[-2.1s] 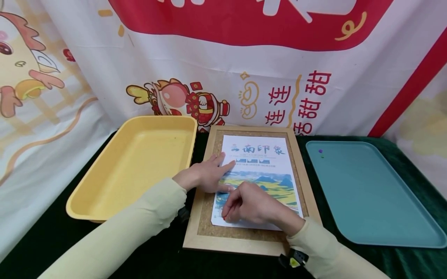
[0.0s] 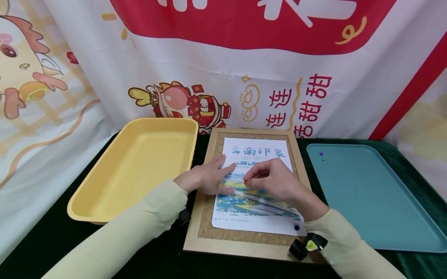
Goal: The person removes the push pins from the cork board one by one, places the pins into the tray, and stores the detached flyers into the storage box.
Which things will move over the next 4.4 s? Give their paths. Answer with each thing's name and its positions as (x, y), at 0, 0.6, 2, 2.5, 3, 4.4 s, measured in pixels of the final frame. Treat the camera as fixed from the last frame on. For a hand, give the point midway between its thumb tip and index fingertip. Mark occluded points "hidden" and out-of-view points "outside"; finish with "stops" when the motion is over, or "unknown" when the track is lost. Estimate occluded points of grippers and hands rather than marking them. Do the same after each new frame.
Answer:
red push pin: (247, 183) (256, 171) (286, 158) (296, 156) (308, 153) (329, 160)
right hand: (242, 182) (252, 171) (282, 156) (293, 153) (303, 149) (325, 155)

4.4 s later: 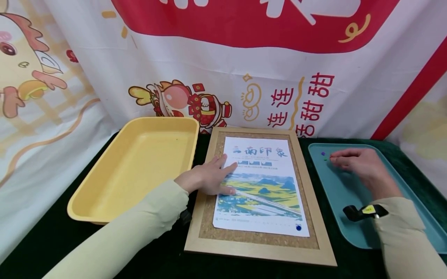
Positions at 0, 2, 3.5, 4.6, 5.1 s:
right hand: (327, 155) (327, 162) (323, 155) (300, 187) (296, 208)

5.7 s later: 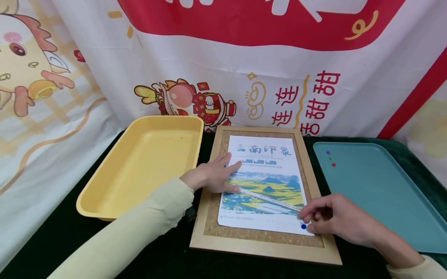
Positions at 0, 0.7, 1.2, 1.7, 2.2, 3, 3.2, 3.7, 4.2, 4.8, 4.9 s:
blue push pin: (304, 226) (303, 226) (302, 226) (302, 227) (302, 227) (304, 220) (304, 216) (307, 205) (314, 195) (319, 189) (320, 188)
right hand: (298, 222) (299, 226) (300, 226) (299, 227) (300, 227) (302, 219) (300, 215) (302, 203) (307, 192) (313, 186) (314, 184)

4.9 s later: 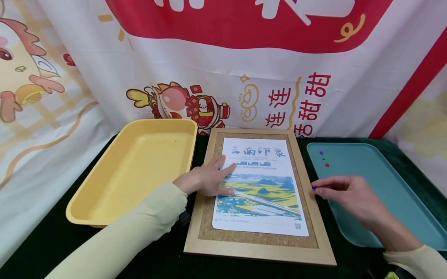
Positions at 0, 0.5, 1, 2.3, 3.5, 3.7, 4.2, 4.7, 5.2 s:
blue push pin: (314, 188) (319, 184) (322, 182) (330, 168) (328, 172) (328, 172) (328, 171) (328, 172) (323, 172)
right hand: (308, 185) (313, 180) (316, 178) (325, 165) (327, 169) (327, 169) (328, 169) (326, 167) (306, 146)

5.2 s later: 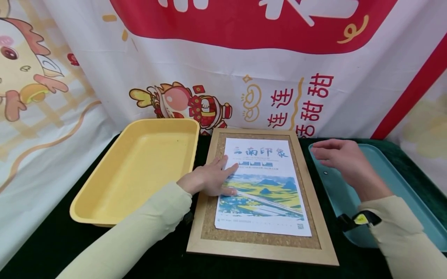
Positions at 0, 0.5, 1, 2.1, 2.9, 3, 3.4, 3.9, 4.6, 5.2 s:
landscape flyer with blue Chinese title: (260, 183) (260, 183) (260, 183) (260, 181) (261, 180) (263, 181) (263, 179) (265, 176) (261, 165) (236, 147)
right hand: (309, 146) (288, 144) (283, 145) (285, 146) (287, 152) (287, 152) (289, 153) (291, 152) (289, 140) (271, 127)

